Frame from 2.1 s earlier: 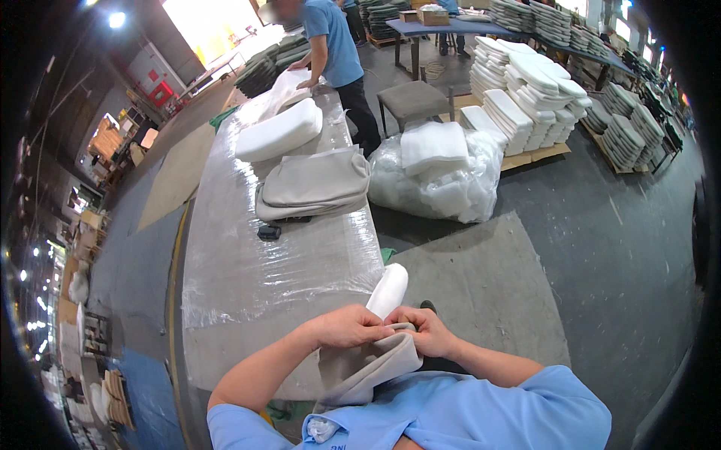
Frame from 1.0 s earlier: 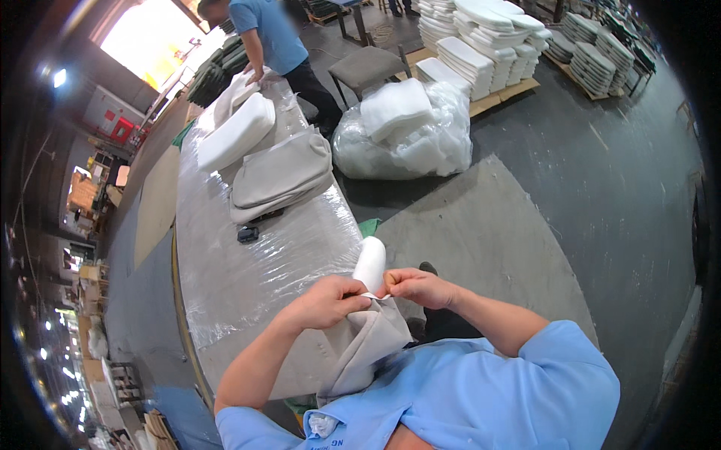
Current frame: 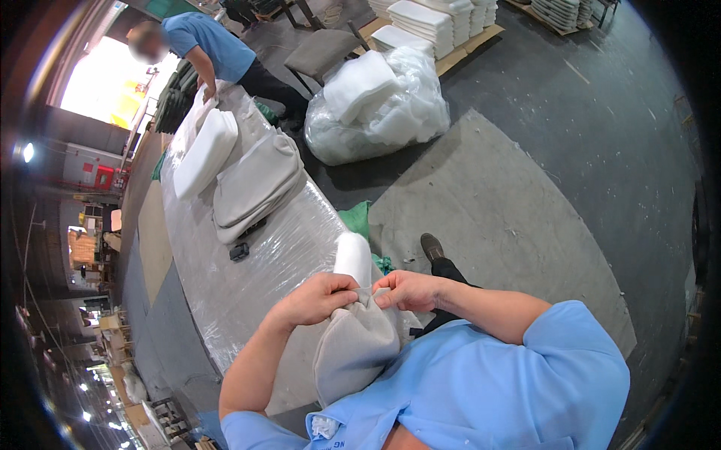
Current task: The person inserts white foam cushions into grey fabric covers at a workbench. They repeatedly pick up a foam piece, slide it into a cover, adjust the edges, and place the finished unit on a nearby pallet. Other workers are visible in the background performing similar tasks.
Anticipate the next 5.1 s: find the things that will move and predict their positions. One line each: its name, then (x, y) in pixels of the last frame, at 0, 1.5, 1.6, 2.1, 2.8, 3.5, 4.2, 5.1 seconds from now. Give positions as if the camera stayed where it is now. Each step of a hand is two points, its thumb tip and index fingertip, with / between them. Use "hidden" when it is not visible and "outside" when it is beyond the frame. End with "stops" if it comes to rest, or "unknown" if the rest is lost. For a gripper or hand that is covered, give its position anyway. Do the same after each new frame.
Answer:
grey fabric cover: (356, 346) (335, 309) (333, 303) (330, 294) (357, 305) (391, 306) (389, 312) (287, 301)
white foam cushion: (353, 259) (349, 241) hidden hidden hidden (383, 253) (381, 247) (241, 340)
left hand: (358, 297)/(355, 304) (350, 250)/(346, 247) (349, 239)/(344, 238) (352, 229)/(351, 237) (365, 244)/(365, 255) (361, 290)/(363, 292) (352, 345)/(354, 350) (309, 335)/(307, 329)
right hand: (371, 299)/(374, 301) (352, 252)/(351, 255) (354, 240)/(353, 244) (356, 227)/(359, 239) (374, 246)/(373, 260) (402, 246)/(395, 250) (390, 236)/(383, 227) (316, 291)/(299, 270)

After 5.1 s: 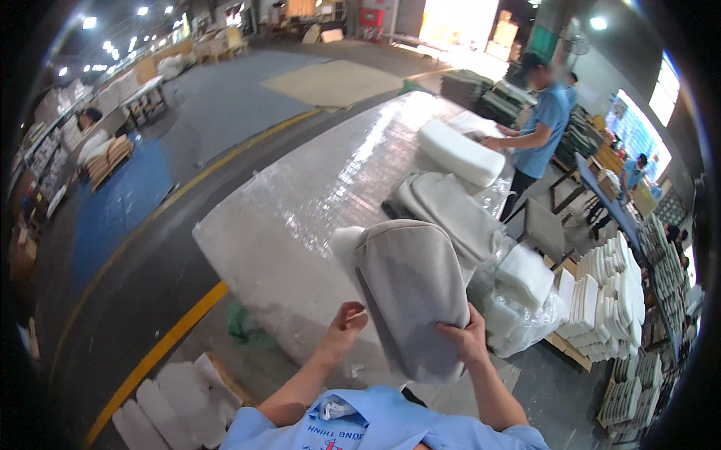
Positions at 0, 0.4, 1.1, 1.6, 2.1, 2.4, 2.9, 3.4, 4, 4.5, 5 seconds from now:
grey fabric cover: (412, 298) (420, 321) (381, 381) (389, 388) (392, 390) (391, 391) (389, 392) (389, 392) (387, 394) (383, 387) (390, 378)
white foam cushion: (346, 245) (482, 268) (437, 362) (432, 362) (423, 362) (423, 361) (422, 362) (422, 360) (423, 362) (424, 354) (434, 358)
left hand: (363, 316)/(361, 308) (420, 290)/(421, 294) (396, 356)/(389, 359) (411, 365)/(409, 362) (408, 371)/(409, 370) (407, 372)/(412, 368) (409, 370)/(412, 369) (410, 372)/(412, 369) (410, 372)/(411, 370) (417, 365)/(412, 361) (415, 355)/(411, 353)
right hand: (439, 328)/(447, 306) (410, 371)/(411, 345) (452, 373)/(448, 371) (435, 379)/(435, 379) (443, 372)/(440, 374) (437, 376)/(436, 377) (436, 374)/(436, 376) (434, 372)/(432, 375) (434, 377)/(430, 379) (431, 361)/(431, 361) (449, 364)/(436, 365)

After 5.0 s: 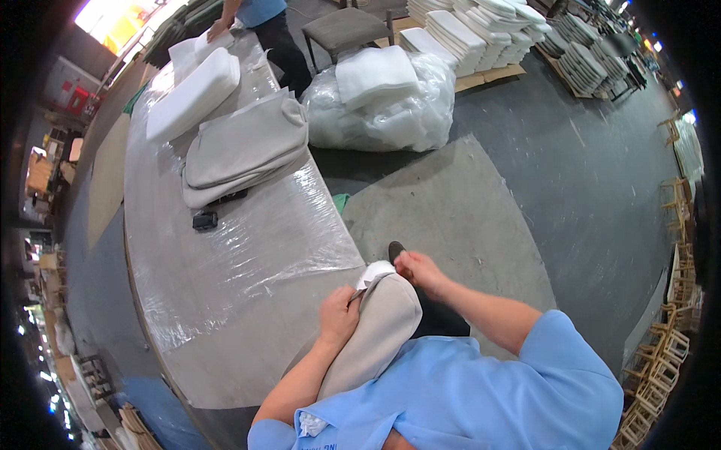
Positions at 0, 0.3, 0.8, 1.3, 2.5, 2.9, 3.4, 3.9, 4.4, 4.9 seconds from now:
grey fabric cover: (370, 335) (359, 332) (366, 328) (388, 328) (359, 325) (378, 323) (387, 326) (401, 330) (407, 327) (407, 334)
white foam cushion: (376, 271) (372, 269) (375, 260) (381, 267) (372, 269) (377, 266) (375, 274) (395, 268) hidden hidden
left hand: (359, 294)/(356, 296) (350, 289)/(353, 291) (356, 292)/(358, 304) (363, 284)/(358, 297) (350, 273)/(347, 282) (357, 277)/(354, 279) (371, 283)/(367, 281) (393, 274)/(385, 278) (400, 266)/(392, 272) (398, 273)/(390, 275)
right hand: (397, 252)/(390, 263) (393, 268)/(375, 276) (406, 243)/(387, 263) (399, 255)/(375, 274) (385, 269)/(377, 278) (393, 257)/(393, 259) (389, 268)/(387, 265) (401, 272)/(406, 270) (403, 266)/(409, 268) (399, 284)/(402, 287)

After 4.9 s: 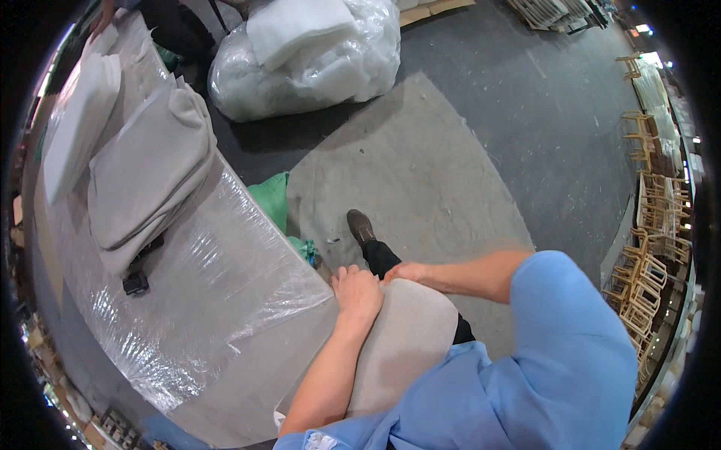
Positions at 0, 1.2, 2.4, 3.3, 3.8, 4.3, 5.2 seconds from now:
grey fabric cover: (400, 343) (374, 349) (346, 356) (268, 426) (307, 410) (332, 377) (338, 378)
white foam cushion: hidden hidden hidden hidden (291, 313) (350, 298) hidden
left hand: (375, 278)/(365, 280) (360, 315)/(366, 300) (300, 401)/(289, 380) (201, 400)/(196, 359) (283, 385)/(288, 363) (313, 353)/(308, 341) (378, 307)/(357, 304)
right hand: (376, 284)/(380, 287) (386, 263)/(381, 272) (395, 305)/(371, 296) outside (358, 400)/(342, 355) (362, 343)/(358, 342) (365, 303)/(358, 313)

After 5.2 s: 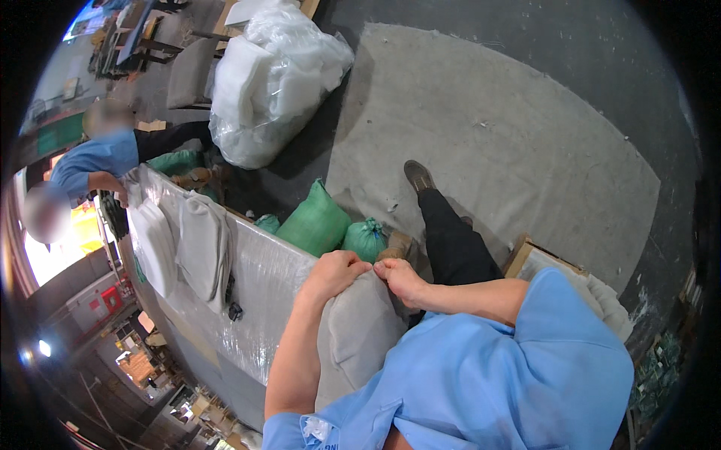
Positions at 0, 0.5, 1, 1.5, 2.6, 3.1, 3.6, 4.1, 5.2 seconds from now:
grey fabric cover: (356, 335) (372, 322) (391, 307) (401, 301) (428, 296) (400, 296) (414, 296) (427, 301) (400, 304)
left hand: (368, 266)/(357, 269) (393, 253)/(384, 258) (385, 239)/(383, 248) (380, 241)/(381, 251) (390, 239)/(395, 245) (382, 233)/(385, 245) (397, 233)/(406, 244) (382, 241)/(393, 253) (350, 230)/(368, 233)
right hand: (373, 264)/(370, 275) (393, 255)/(387, 264) (397, 244)/(393, 255) (389, 242)/(387, 251) (395, 242)/(395, 250) (379, 217)/(377, 242) (390, 221)/(393, 241) (393, 246)/(396, 246) (392, 254)/(391, 260)

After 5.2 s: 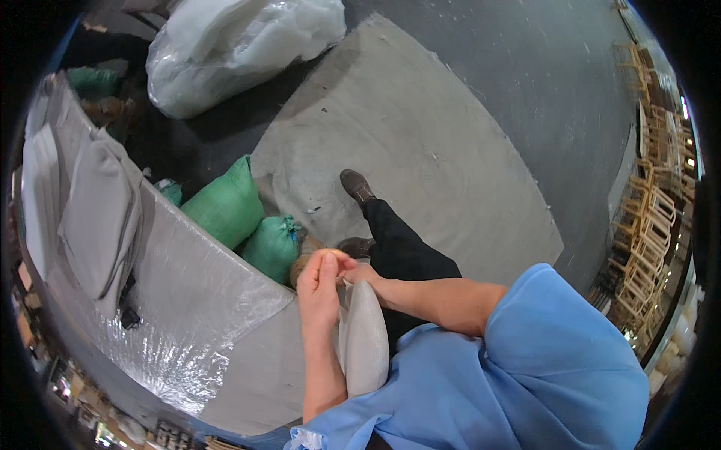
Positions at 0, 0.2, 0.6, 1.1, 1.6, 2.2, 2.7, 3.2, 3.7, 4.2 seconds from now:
grey fabric cover: (363, 340) (366, 343) (371, 341) (373, 338) (349, 328) (313, 320) (307, 322) (313, 321) (299, 322) (317, 328)
left hand: (335, 254)/(350, 260) (351, 256)/(377, 260) (336, 256)/(359, 258) (281, 260)/(298, 236) (309, 308)/(311, 298) (298, 329)/(292, 319) (282, 356)/(274, 344) (279, 369)/(270, 358) (303, 348)/(302, 346) (290, 348)/(293, 347)
right hand: (339, 275)/(337, 281) (336, 270)/(334, 275) (341, 269)/(341, 271) (359, 252)/(346, 280) (317, 252)/(324, 277) (266, 245)/(272, 274) (263, 288)/(269, 283) (290, 310)/(288, 293) (275, 318)/(271, 306) (272, 320)/(269, 303)

